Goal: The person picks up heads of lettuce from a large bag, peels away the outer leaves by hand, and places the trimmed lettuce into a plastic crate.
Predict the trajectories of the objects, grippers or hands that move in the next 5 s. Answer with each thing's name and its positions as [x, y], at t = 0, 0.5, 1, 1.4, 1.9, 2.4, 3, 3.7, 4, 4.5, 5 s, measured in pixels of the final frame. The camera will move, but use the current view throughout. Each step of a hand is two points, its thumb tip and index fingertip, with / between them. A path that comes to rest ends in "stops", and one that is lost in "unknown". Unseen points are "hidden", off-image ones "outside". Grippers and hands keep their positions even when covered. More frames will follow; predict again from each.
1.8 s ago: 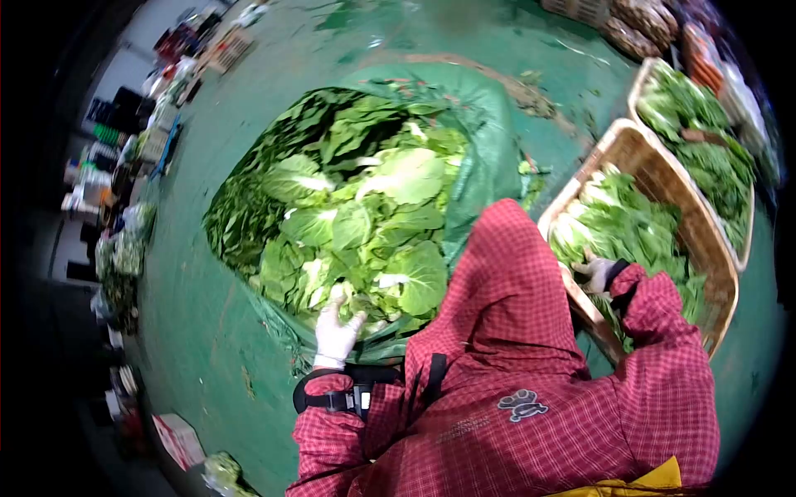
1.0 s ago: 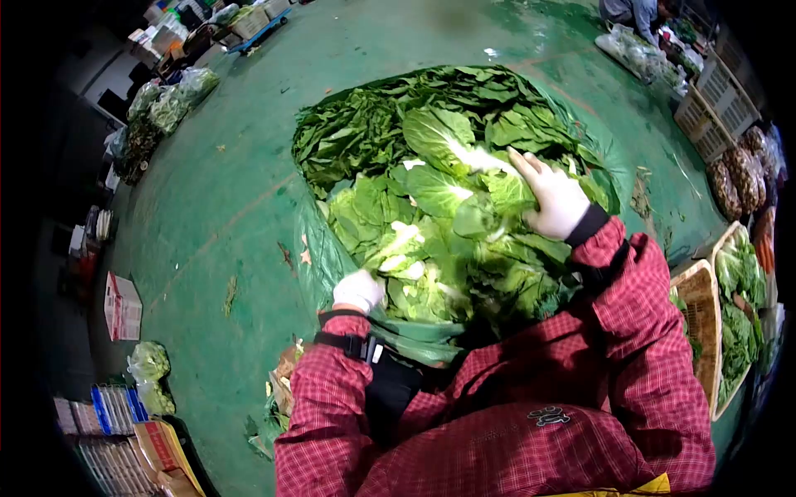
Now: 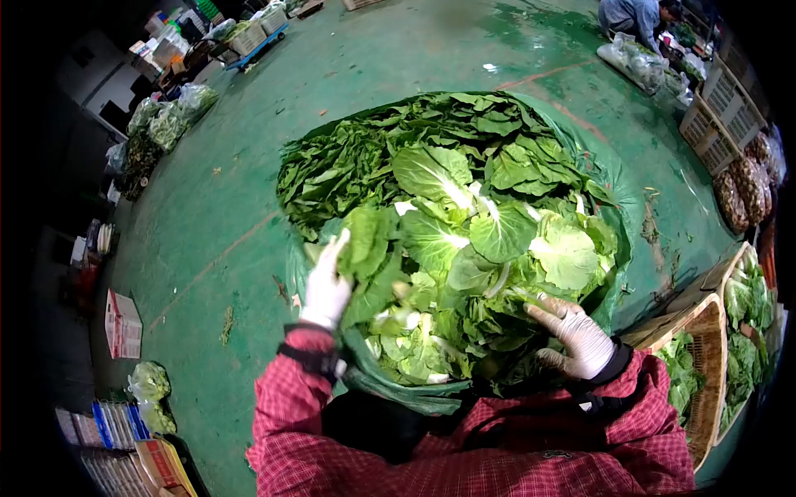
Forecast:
leafy pale-green lettuce head: hidden hidden [347, 280] [375, 283] [453, 369] [477, 372] [661, 353] [661, 393] stops
small slender lettuce head: [373, 283] [440, 298] [440, 298] [440, 298] hidden hidden hidden hidden hidden [478, 284] [527, 336]
large broad-leaved lettuce head: [366, 246] [491, 295] [491, 295] [491, 295] [491, 295] [491, 295] [491, 295] [491, 295] [491, 295] [491, 295] [487, 312]
left hand: [342, 276]/[352, 235] [352, 256]/[336, 243] [330, 277]/[298, 253] [370, 304]/[351, 261] [424, 385]/[451, 344] [501, 471]/[499, 420] [641, 477]/[659, 379] [554, 414]/[553, 361] [513, 386]/[504, 337] [509, 286]/[473, 253] [518, 367]/[511, 330]
right hand: [545, 355]/[534, 306] [564, 326]/[560, 275] [555, 330]/[550, 280] [552, 331]/[550, 280] [498, 444]/[495, 331] [526, 459]/[579, 418] [688, 441]/[723, 396] [672, 363]/[684, 349] [641, 368]/[657, 342] [634, 370]/[646, 345] [579, 395]/[604, 299]

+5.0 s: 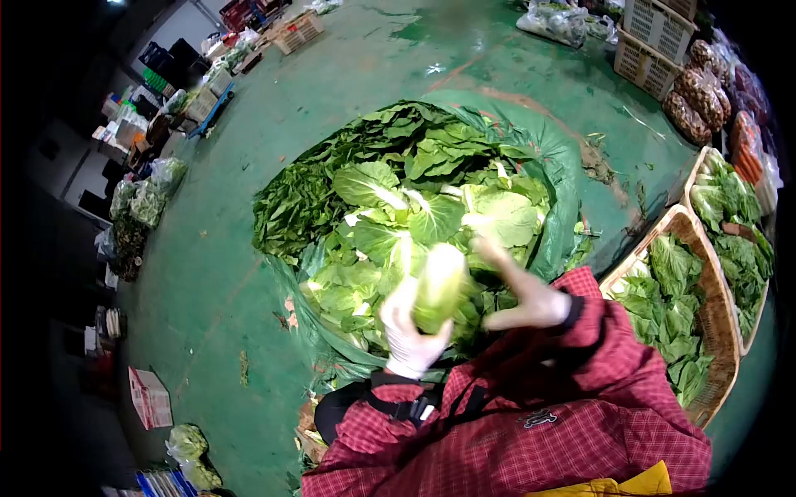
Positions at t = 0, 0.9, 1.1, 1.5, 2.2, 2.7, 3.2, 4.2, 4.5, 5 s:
small slender lettuce head: [440, 288] [580, 297] [683, 283] [707, 313] [689, 321] [689, 321] [689, 321] [689, 321] hidden hidden
large broad-leaved lettuce head: [433, 287] [418, 320] [437, 320] [479, 325] [435, 328] [429, 365] [446, 382] [729, 306] [676, 328] [633, 306]
left hand: [446, 318]/[411, 283] [393, 308]/[370, 288] [370, 302]/[361, 307] [448, 327]/[403, 280] [466, 362]/[431, 362] [465, 401]/[454, 375] [379, 423]/[355, 330] [512, 319]/[476, 258] [385, 319]/[367, 290] [298, 312]/[302, 305]
right hand: [493, 325]/[489, 237] [579, 318]/[604, 278] [685, 298]/[703, 276] [690, 310]/[707, 294] [516, 397]/[516, 319] [496, 413]/[498, 389] [555, 390]/[593, 297] [717, 330]/[749, 311] [656, 352]/[665, 329] [655, 315]/[661, 292]

